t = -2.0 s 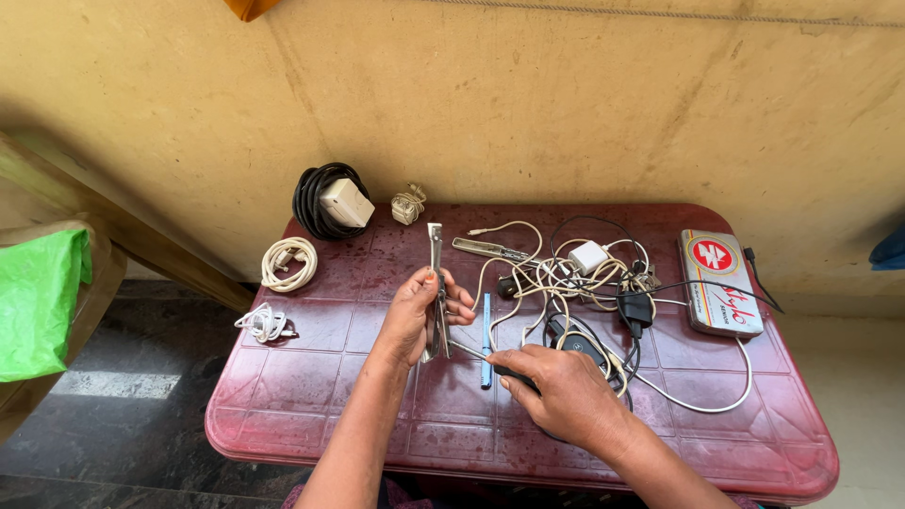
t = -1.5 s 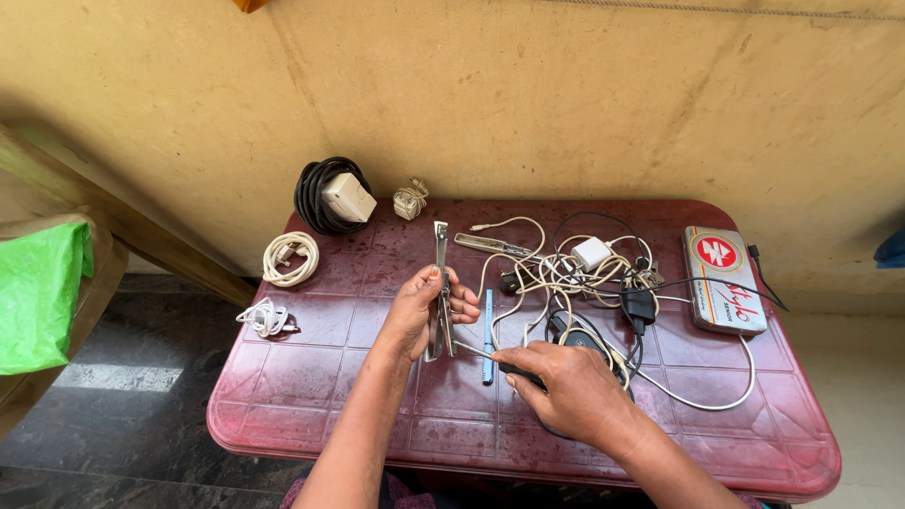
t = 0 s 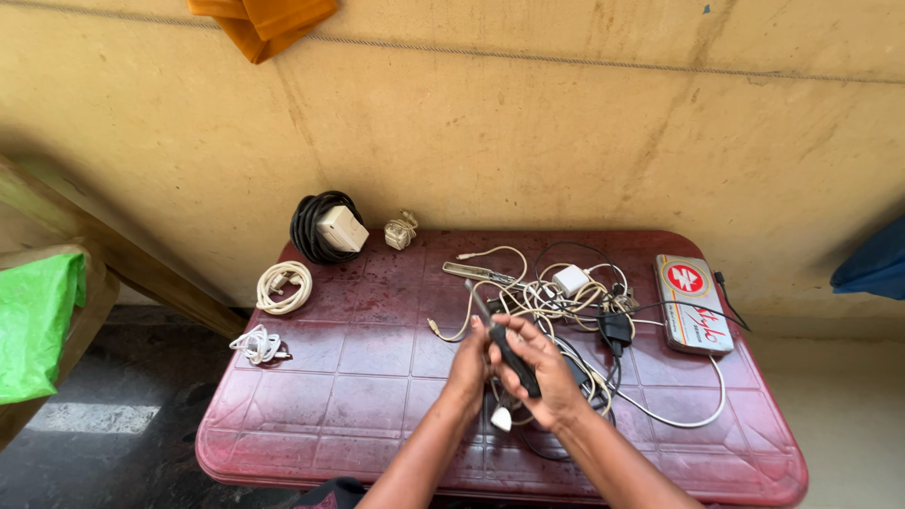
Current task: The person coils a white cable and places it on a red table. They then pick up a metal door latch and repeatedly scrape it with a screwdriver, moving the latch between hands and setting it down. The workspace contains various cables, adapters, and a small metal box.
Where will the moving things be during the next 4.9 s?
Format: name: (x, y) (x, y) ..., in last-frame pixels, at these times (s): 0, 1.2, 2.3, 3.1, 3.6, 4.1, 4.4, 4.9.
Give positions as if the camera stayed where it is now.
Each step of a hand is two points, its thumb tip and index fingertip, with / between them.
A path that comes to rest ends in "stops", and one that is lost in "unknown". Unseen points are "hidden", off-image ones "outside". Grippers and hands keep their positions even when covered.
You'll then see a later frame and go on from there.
silver metal latch (stapler-like, hinged): (495, 389) (517, 342) (448, 307) (467, 299) (480, 344) (463, 342) (457, 319) (450, 318)
black-handled screwdriver: (502, 339) (555, 325) (532, 334) (517, 351) (524, 358) (522, 350) (519, 348) (494, 350)
left hand: (471, 318)/(501, 338) (497, 327)/(503, 327) (437, 300)/(453, 310) (463, 308)/(473, 317) (482, 334)/(490, 342) (452, 328)/(476, 312) (462, 325)/(468, 317) (442, 301)/(457, 315)
right hand: (511, 333)/(496, 323) (528, 330)/(543, 304) (533, 354)/(530, 320) (524, 369)/(511, 342) (534, 372)/(519, 351) (531, 347)/(520, 346) (530, 339)/(515, 343) (489, 371)/(502, 348)

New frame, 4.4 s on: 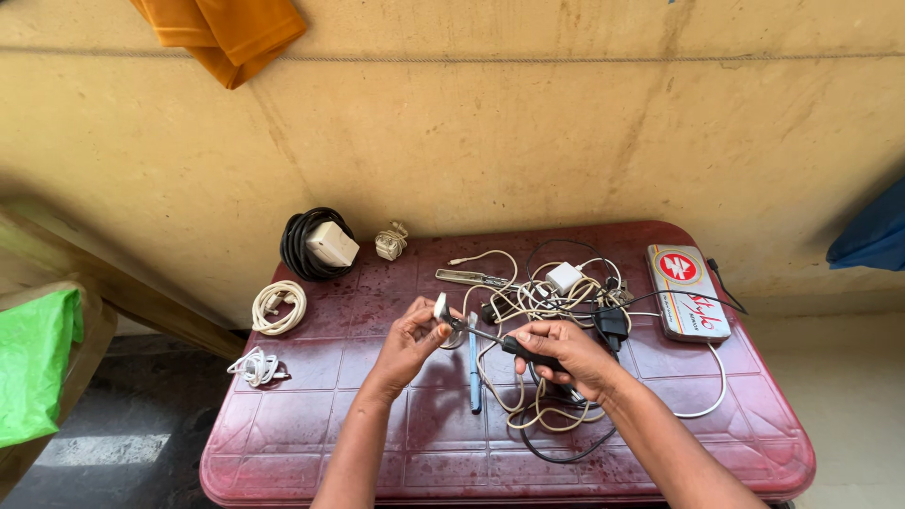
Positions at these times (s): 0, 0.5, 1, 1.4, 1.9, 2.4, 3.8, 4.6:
black-handled screwdriver: (512, 346) (488, 350) (485, 361) (487, 364) (487, 367) (487, 366) (488, 361) (493, 352)
left hand: (454, 328)/(459, 319) (433, 305)/(449, 318) (438, 304)/(455, 310) (437, 305)/(454, 309) (445, 306)/(453, 311) (453, 307)/(458, 312) (447, 308)/(451, 311) (467, 318)/(472, 320)
right hand: (521, 336)/(508, 341) (484, 371)/(496, 347) (489, 362)/(484, 362) (494, 356)/(490, 366) (495, 355)/(490, 368) (489, 366)/(491, 370) (495, 358)/(477, 365) (509, 349)/(487, 358)

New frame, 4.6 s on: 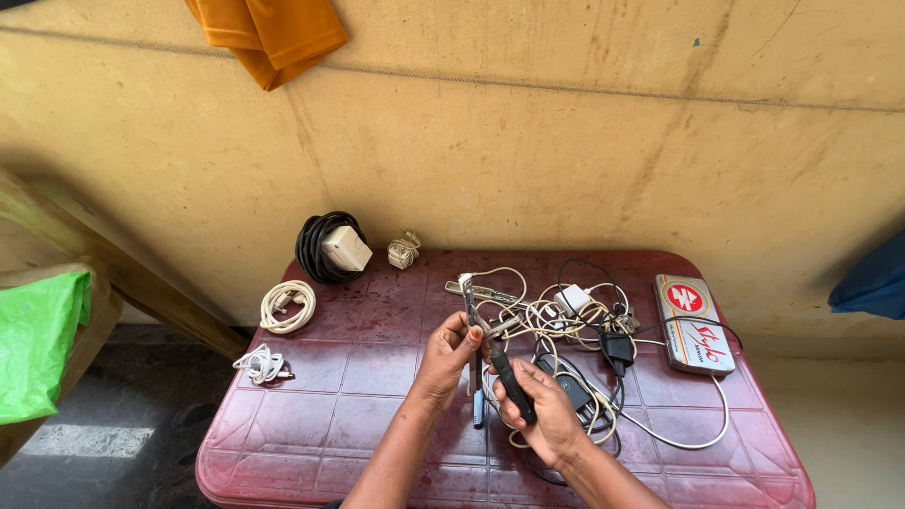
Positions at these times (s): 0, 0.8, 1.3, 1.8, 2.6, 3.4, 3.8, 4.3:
silver metal latch (stapler-like, hinged): (474, 328) (461, 325) (457, 322) (448, 324) (445, 331) (453, 331) (455, 329) (459, 326)
left hand: (480, 329)/(484, 332) (472, 325)/(472, 334) (464, 323)/(469, 328) (456, 318)/(461, 323) (442, 314)/(455, 325) (451, 318)/(467, 328) (458, 318)/(468, 330) (463, 322)/(474, 332)
right hand: (518, 363)/(496, 370) (499, 369)/(495, 361) (502, 366)/(488, 374) (484, 390)/(502, 367) (495, 386)/(497, 372) (499, 384)/(498, 339) (505, 383)/(503, 339) (501, 387)/(497, 347)

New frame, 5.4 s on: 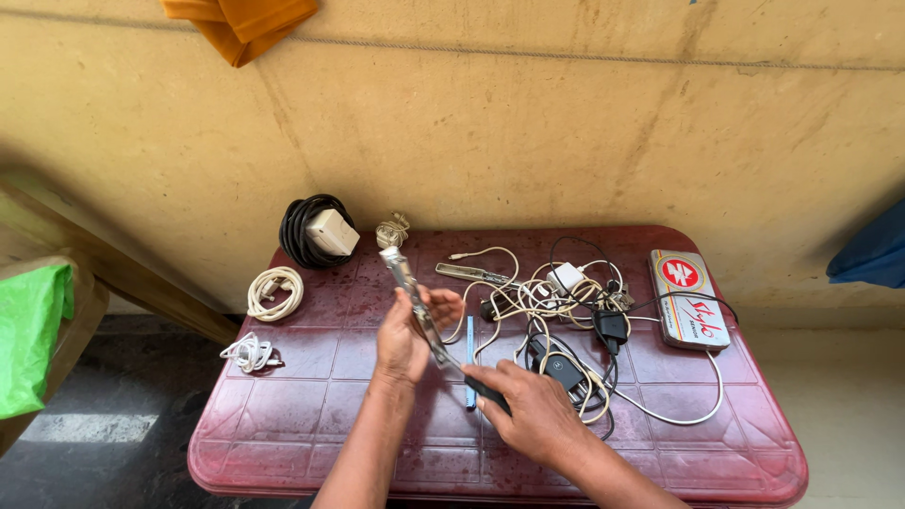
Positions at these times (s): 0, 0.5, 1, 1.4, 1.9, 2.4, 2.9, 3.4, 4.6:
silver metal latch (stapler-like, hinged): (417, 304) (398, 298) (421, 303) (407, 304) (405, 308) (430, 314) (435, 313) (442, 323) (442, 299)
black-handled screwdriver: (474, 383) (496, 351) (509, 330) (475, 359) (467, 363) (467, 362) (471, 370) (476, 371) (510, 331)
left hand: (397, 286)/(425, 299) (380, 280)/(411, 290) (420, 292)/(441, 298) (390, 286)/(422, 294) (388, 289)/(418, 303) (425, 305)/(441, 325) (434, 303)/(446, 324) (442, 304)/(456, 321) (428, 304)/(447, 328)
right hand: (481, 405)/(465, 367) (502, 370)/(493, 333) (511, 351)/(511, 314) (481, 380)/(476, 339) (477, 378)/(470, 352) (475, 387)/(463, 358) (474, 379)/(470, 357) (475, 383)/(472, 356) (513, 350)/(506, 315)

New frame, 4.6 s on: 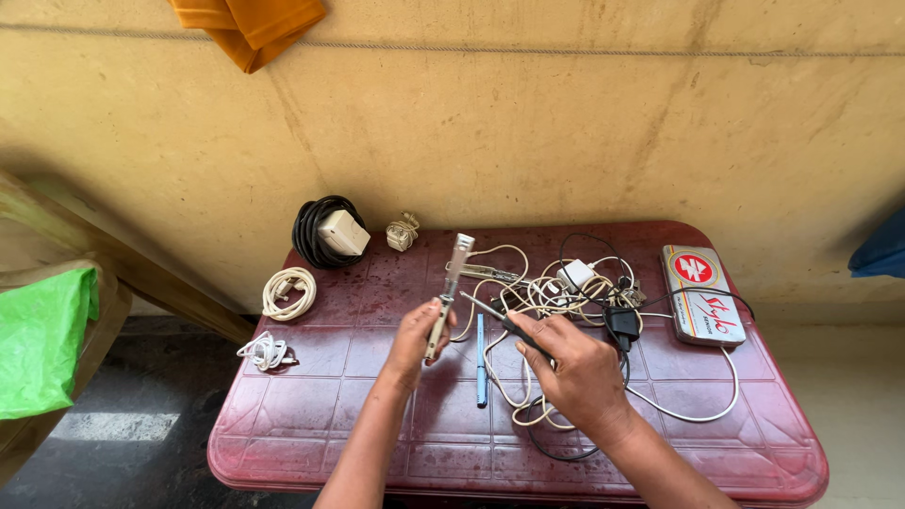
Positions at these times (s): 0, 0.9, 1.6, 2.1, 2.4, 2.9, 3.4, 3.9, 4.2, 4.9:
silver metal latch (stapler-like, hinged): (448, 297) (480, 296) (452, 297) (415, 280) (415, 279) (495, 367) (485, 335) (488, 335) (496, 335) (504, 341)
black-handled screwdriver: (515, 328) (518, 334) (602, 271) (492, 361) (533, 319) (585, 310) (525, 347) (522, 347) (530, 332) (528, 331)
left hand: (435, 302)/(453, 326) (473, 316)/(466, 332) (443, 303)/(461, 318) (416, 288)/(436, 296) (419, 290)/(438, 293) (503, 362)/(507, 347) (466, 313)/(489, 310) (467, 309)/(491, 306) (486, 333)/(489, 316) (503, 365)/(500, 340)
right hand: (519, 347)/(511, 312) (530, 342)/(521, 324) (605, 285)/(607, 263) (493, 379)/(489, 349) (530, 334)/(528, 305) (575, 301)/(562, 314) (507, 350)/(499, 339) (503, 358)/(498, 348) (504, 350)/(518, 305) (501, 358)/(505, 324)

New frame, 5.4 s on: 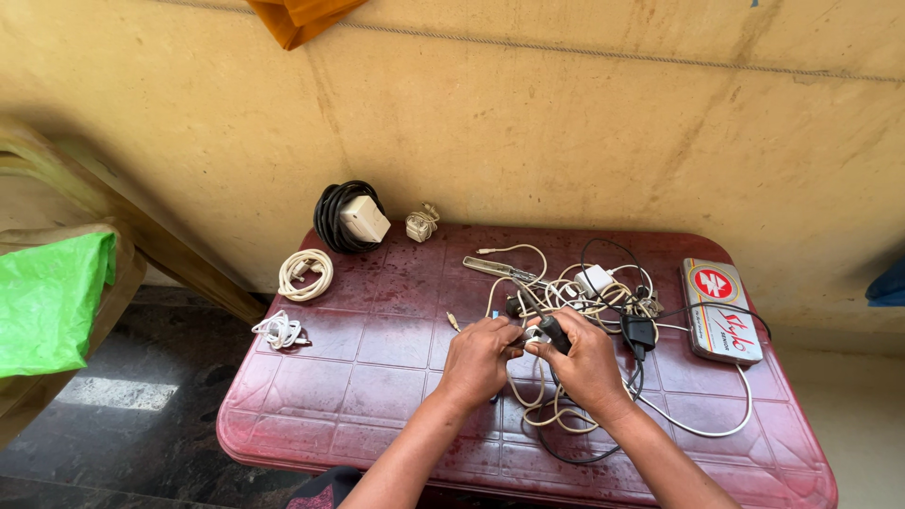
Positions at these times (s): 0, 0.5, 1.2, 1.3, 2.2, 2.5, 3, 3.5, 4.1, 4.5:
silver metal latch (stapler-like, hinged): (530, 336) (444, 295) (377, 310) (377, 310) (336, 297) (327, 296) (325, 307) stops
black-handled screwdriver: (552, 328) (556, 326) (548, 331) (547, 333) (536, 337) (543, 333) (595, 308) (671, 287) (648, 290) (623, 289)
left hand: (519, 351)/(519, 336) (451, 314)/(439, 308) (345, 301)/(353, 286) (354, 302)/(351, 291) (354, 315)/(343, 297) (333, 321)/(333, 296) (289, 315)/(270, 296) (298, 315)/(280, 292) (471, 318)/(466, 295) (488, 293)/(489, 281)
right hand: (525, 347)/(534, 325) (532, 341)/(541, 315) (531, 346)/(537, 317) (530, 346)/(536, 318) (525, 354)/(531, 329) (531, 350)/(538, 324) (578, 320)/(589, 299) (647, 293)/(657, 279) (629, 296)/(637, 284) (612, 301)/(623, 278)

